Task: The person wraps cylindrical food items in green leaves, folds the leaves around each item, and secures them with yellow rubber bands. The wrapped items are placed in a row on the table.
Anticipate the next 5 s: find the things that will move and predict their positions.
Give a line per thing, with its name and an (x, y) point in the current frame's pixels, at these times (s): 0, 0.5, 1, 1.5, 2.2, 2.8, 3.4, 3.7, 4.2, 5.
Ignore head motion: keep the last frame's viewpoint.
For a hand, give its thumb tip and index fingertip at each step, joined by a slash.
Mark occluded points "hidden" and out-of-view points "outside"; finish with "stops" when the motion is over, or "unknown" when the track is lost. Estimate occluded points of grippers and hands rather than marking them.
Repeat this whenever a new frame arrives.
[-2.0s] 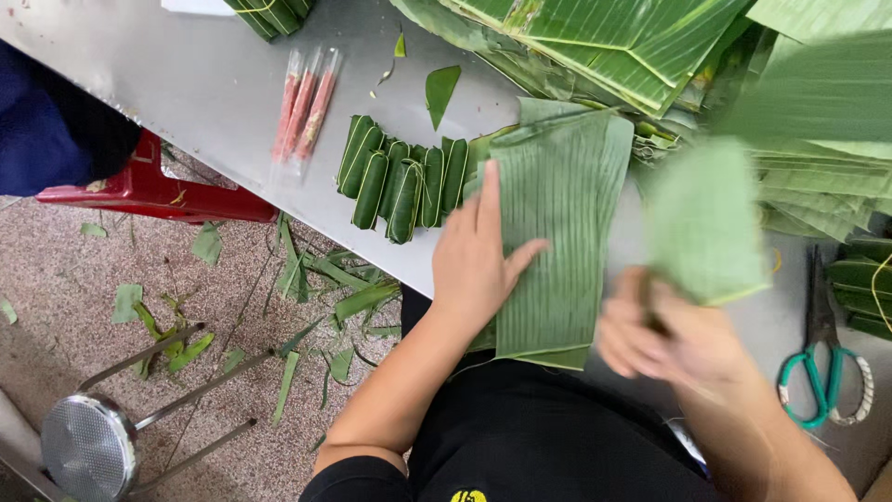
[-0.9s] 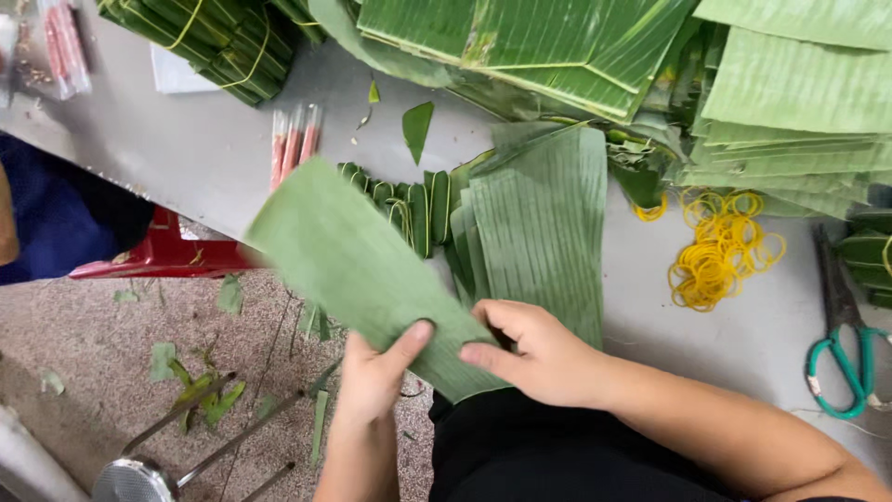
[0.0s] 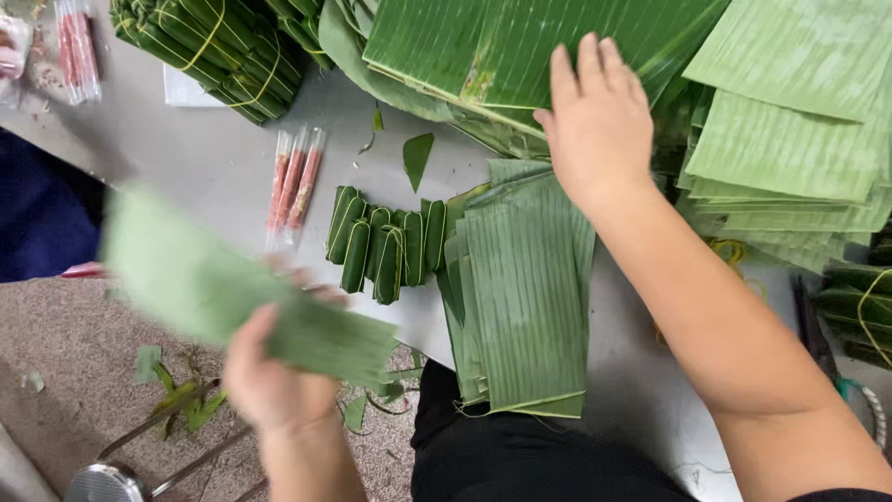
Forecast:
pink meat stick in clear plastic: (305, 184) (305, 184) (305, 184) (305, 184) (305, 184) (305, 184) (305, 184) (313, 162) (430, 300) (536, 323)
banana leaf strip: (244, 293) (444, 223) (386, 273) (407, 257) (98, 485) (520, 332) (558, 338) (536, 291) stops
banana leaf piece with yellow rib: (523, 56) (567, 195) (431, 261) (441, 269) hidden hidden hidden hidden hidden hidden
left hand: (267, 311)/(271, 263) (445, 208)/(474, 194) (324, 308)/(369, 228) (391, 267)/(389, 236) (148, 487)/(163, 406) (470, 285)/(536, 276) (534, 351)/(521, 336) (310, 172)/(292, 153) (437, 304)/(427, 275) (517, 330)/(504, 330)
right hand: (543, 108)/(561, 52) (610, 238)/(613, 218) (534, 299)/(526, 271) (543, 306)/(537, 311) (427, 494)/(393, 397) (551, 456)/(510, 375) (576, 341)/(562, 314) (546, 352)/(512, 325) (532, 352)/(518, 305) (563, 332)/(570, 321)

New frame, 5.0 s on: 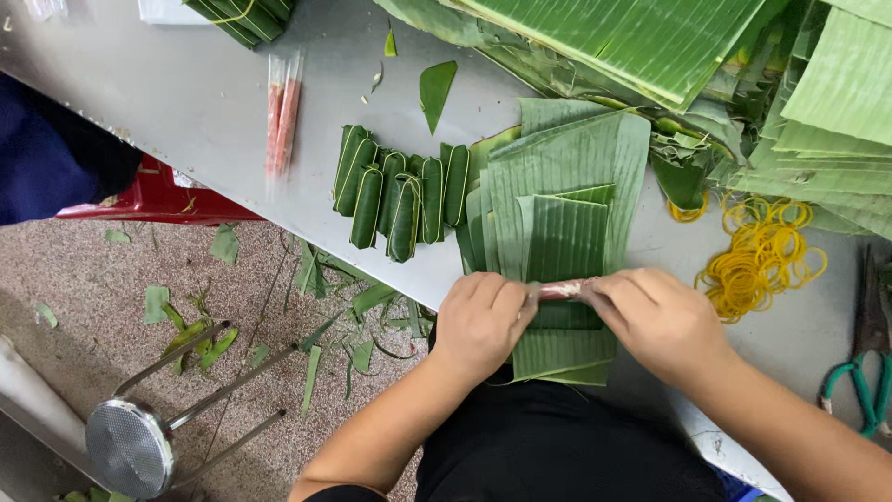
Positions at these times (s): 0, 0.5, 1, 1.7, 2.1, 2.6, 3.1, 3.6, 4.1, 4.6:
banana leaf wrapper sheet: (562, 181) (562, 181) (562, 181) (540, 227) (535, 228) (533, 214) (542, 216) (536, 224) (530, 214) (544, 268)
banana leaf strip: (566, 258) (567, 245) (562, 240) (558, 277) (554, 276) hidden hidden hidden hidden hidden
left hand: (538, 296)/(524, 296) (559, 292)/(554, 270) (558, 340)/(562, 324) (542, 311)/(539, 297) (549, 325)/(548, 296) (548, 293)/(541, 265) (533, 262)/(533, 237) (530, 262)/(525, 234) (516, 252)/(507, 207) (545, 291)/(526, 212)
right hand: (588, 300)/(596, 288) (581, 297)/(579, 271) (600, 280)/(578, 247) (574, 312)/(582, 290) (573, 330)/(566, 297) (572, 307)/(564, 272) (555, 267)/(554, 244) (570, 264)/(547, 234) (568, 249)/(540, 217) (573, 276)/(573, 217)

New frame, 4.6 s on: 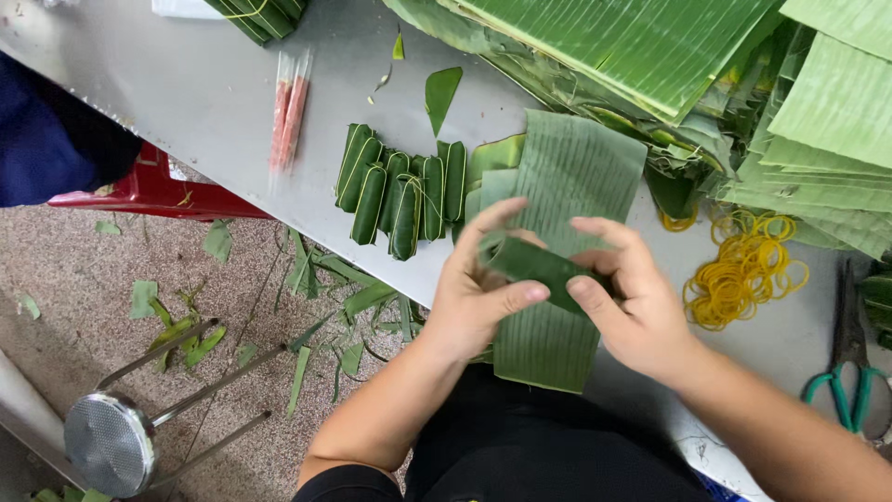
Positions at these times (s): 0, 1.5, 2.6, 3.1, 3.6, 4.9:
banana leaf wrapper sheet: (544, 272) (554, 366) (576, 334) (576, 354) (574, 346) (454, 251)
left hand: (545, 294)/(528, 216) (549, 372)/(580, 292) (546, 353)/(585, 307) (563, 406)/(570, 304) (572, 401)/(561, 281) (500, 316)/(480, 219)
right hand: (572, 281)/(573, 223) (559, 372)/(548, 349) (597, 326)/(572, 317) (584, 327)/(574, 308) (715, 247)/(724, 249) (605, 428)/(605, 406)

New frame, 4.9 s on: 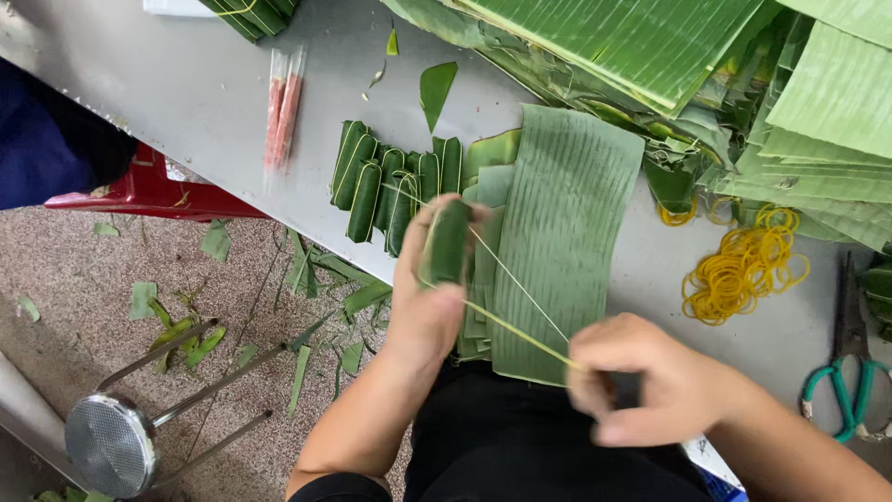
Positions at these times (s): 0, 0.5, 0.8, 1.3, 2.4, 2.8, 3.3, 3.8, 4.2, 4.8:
banana leaf wrapper sheet: (446, 244) (538, 310) (552, 314) (503, 336) (361, 188) stops
yellow rubber band: (523, 328) (567, 319) (570, 305) (518, 325) (365, 184) stops
large green banana leaf: (620, 39) (620, 39) (620, 39) (620, 39) outside (457, 87) (670, 59) (499, 113) (466, 127) (673, 7)
banana leaf strip: hidden hidden hidden hidden hidden hidden (327, 181) (306, 163) (290, 150) (256, 167)
left hand: (495, 310)/(474, 212) (562, 364)/(509, 251) (564, 367)/(541, 241) (489, 388)/(504, 258) (413, 229)/(411, 201) (450, 217)/(464, 176) (278, 185)/(293, 171) (428, 199)/(434, 162) (407, 217)/(412, 185) (409, 299)/(419, 258)
right hand: (602, 421)/(601, 399) (568, 349)/(528, 309) (570, 347)/(546, 289) (568, 287)/(549, 295) (692, 3)/outside (603, 152)/(613, 128) (689, 94)/(649, 128) (549, 227)/(547, 232) (589, 174)/(565, 201) (670, 70)/(581, 72)

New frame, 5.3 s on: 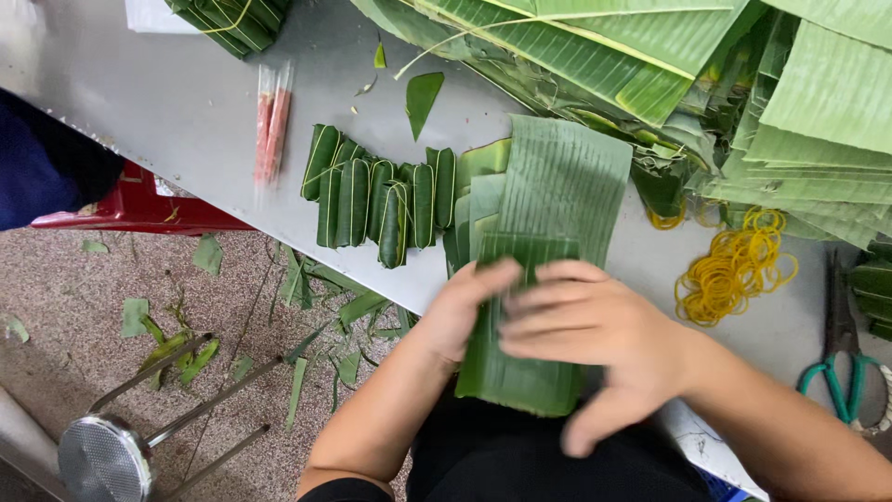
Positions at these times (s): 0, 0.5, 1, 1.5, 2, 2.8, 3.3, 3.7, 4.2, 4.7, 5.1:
pink meat stick in clear plastic: (263, 131) (263, 131) (263, 131) (263, 131) (262, 119) (525, 287) (527, 284) hidden hidden hidden hidden
pale banana leaf sheet: (560, 216) (560, 216) (549, 251) (535, 244) (541, 252) (541, 252) (541, 252) (541, 252) (541, 252) (536, 228) (537, 215)
banana leaf strip: (523, 328) (543, 368) (595, 267) (557, 233) (538, 251) (532, 249) (533, 249) (534, 240) (535, 225) (528, 294) (544, 276)
left hand: (502, 262)/(538, 262) (557, 357)/(555, 348) (484, 296)/(466, 249) (495, 274)/(476, 226) (295, 139)/(274, 121) (487, 280)/(509, 282) (508, 301)/(502, 284) (517, 283)/(526, 257) (519, 273)/(526, 239) (523, 369)/(532, 342) (529, 298)/(515, 284)
right hand: (543, 373)/(528, 325) (551, 342)/(568, 334) (670, 246)/(661, 237) (556, 313)/(531, 293) (524, 324)/(509, 293) (576, 308)/(567, 321) (554, 315)/(554, 289) (554, 295)/(549, 270) (568, 275)/(548, 241) (559, 362)/(547, 311) (570, 325)/(563, 290)

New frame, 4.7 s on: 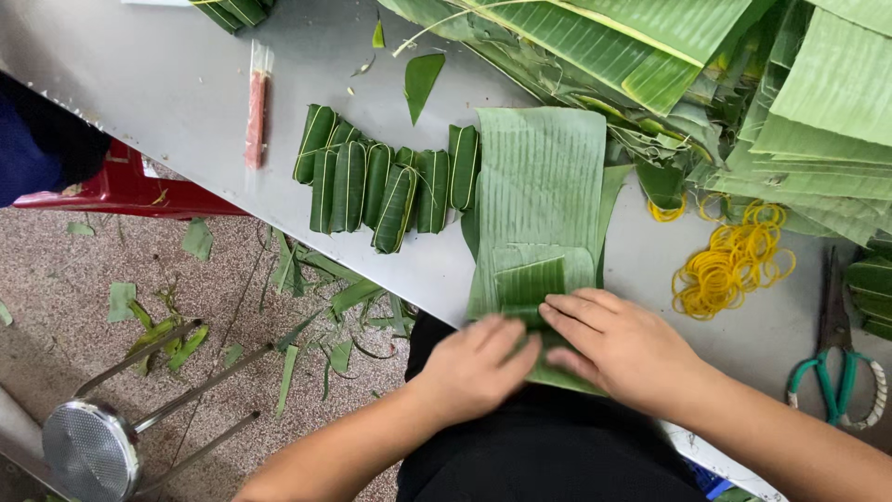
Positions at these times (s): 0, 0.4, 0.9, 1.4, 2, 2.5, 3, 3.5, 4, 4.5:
pale banana leaf sheet: (539, 223) (540, 210) (542, 202) (542, 202) (541, 181) (546, 269) (510, 272) (567, 302) (530, 316) (547, 368)
banana leaf strip: (530, 290) (546, 273) (541, 277) hidden hidden hidden hidden hidden hidden hidden
left hand: (522, 367)/(532, 339) (531, 294)/(516, 280) (529, 301)/(526, 278) (528, 275)/(522, 252) (523, 229)/(522, 179) (559, 306)/(546, 236) (535, 289)/(527, 259) (552, 361)/(541, 235) (546, 345)/(539, 264) (516, 343)/(589, 351)
right hand: (559, 360)/(549, 308) (572, 323)/(565, 287) (561, 307)/(556, 278) (556, 277)/(550, 250) (558, 232)/(551, 191) (576, 267)/(561, 205) (544, 327)/(522, 284) (577, 356)/(585, 259) (540, 358)/(530, 297) (535, 363)/(536, 331)

